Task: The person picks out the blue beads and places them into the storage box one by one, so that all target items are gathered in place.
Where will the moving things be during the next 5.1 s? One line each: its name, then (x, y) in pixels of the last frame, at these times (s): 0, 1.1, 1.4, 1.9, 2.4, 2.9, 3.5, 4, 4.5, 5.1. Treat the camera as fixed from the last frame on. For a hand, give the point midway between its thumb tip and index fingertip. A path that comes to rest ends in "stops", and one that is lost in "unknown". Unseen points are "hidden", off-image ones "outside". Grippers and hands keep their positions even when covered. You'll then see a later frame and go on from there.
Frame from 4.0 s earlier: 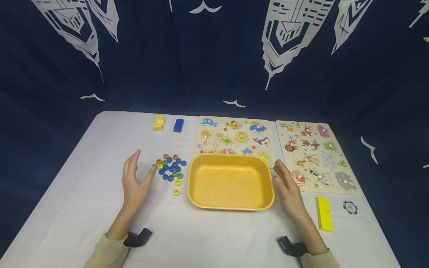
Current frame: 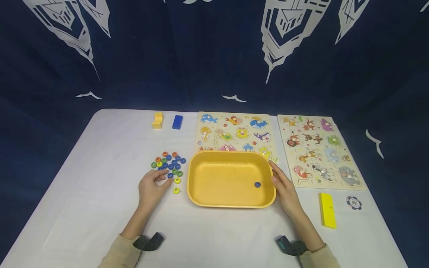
blue bead: (170, 176) (250, 169) (253, 174) (255, 178) stops
blue bead: (161, 169) (161, 169) (161, 169) (161, 169) (161, 169) (161, 169) (160, 169) (163, 165) (238, 168) (250, 182)
left hand: (175, 175) (255, 170) (259, 176) (258, 177) (230, 171) (166, 164) (164, 170) (169, 165) (242, 169) (254, 184)

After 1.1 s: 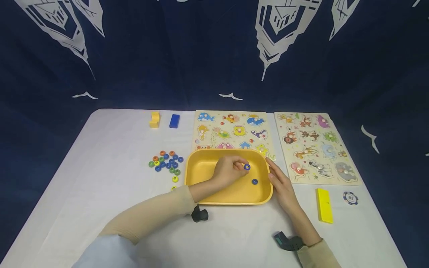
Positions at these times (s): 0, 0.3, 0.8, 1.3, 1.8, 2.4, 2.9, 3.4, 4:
blue bead: (247, 167) (250, 172) (252, 176) stops
blue bead: (158, 168) (158, 168) (158, 168) (158, 168) (157, 168) (157, 169) (160, 164) (235, 166) (247, 180)
left hand: (252, 168) (256, 174) (255, 175) (226, 169) (163, 163) (161, 169) (166, 164) (239, 167) (252, 181)

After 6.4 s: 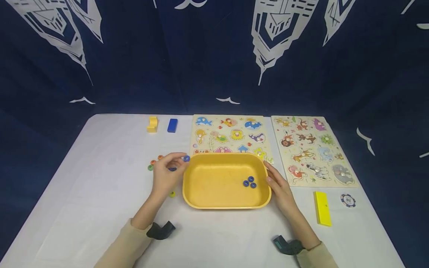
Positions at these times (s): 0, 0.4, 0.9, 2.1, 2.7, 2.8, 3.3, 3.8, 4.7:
blue bead: (186, 159) (237, 166) (243, 177) stops
blue bead: (166, 170) (166, 170) (166, 170) (166, 170) (166, 171) (166, 171) (197, 165) (240, 179) (243, 183)
left hand: (193, 160) (242, 167) (247, 178) (166, 168) (170, 170) (170, 170) (202, 167) (245, 181) (231, 169)

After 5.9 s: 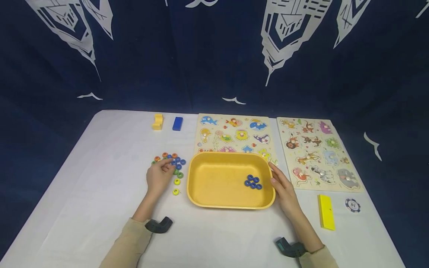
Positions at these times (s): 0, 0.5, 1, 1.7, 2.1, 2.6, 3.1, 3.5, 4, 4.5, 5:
blue bead: (174, 163) (178, 158) (237, 170) (244, 177) stops
blue bead: (170, 157) (170, 157) (170, 157) (170, 157) (170, 157) (170, 157) (170, 156) (169, 152) (220, 162) (241, 180) (242, 183)
left hand: (178, 163) (185, 159) (242, 171) (249, 176) (203, 157) (174, 151) (175, 156) (175, 152) (225, 164) (246, 182) (244, 176)

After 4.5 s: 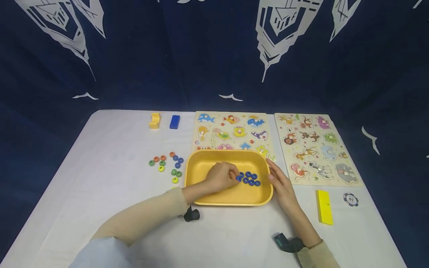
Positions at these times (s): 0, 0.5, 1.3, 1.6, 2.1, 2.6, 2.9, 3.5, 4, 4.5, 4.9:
blue bead: (176, 158) (176, 158) (176, 158) (176, 158) (175, 156) (214, 161) (231, 170) (238, 178) stops
left hand: (244, 179) (242, 173) (180, 152) (181, 156) (180, 156) (218, 162) (236, 170) (241, 173) (186, 155) (181, 160) (183, 164)

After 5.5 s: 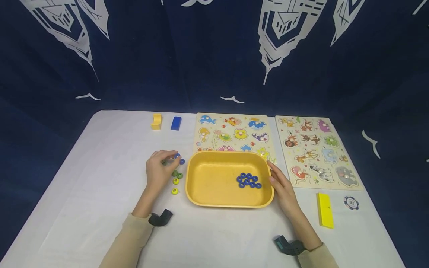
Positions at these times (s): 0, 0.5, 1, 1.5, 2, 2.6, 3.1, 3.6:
blue bead: (178, 156) (228, 166) (233, 177) stops
blue bead: (182, 162) (182, 162) (182, 162) (182, 162) (182, 162) (182, 161) (196, 154) (225, 171)
left hand: (185, 156) (235, 167) (241, 178) (203, 150) (179, 151) (187, 160) (202, 155) (230, 173)

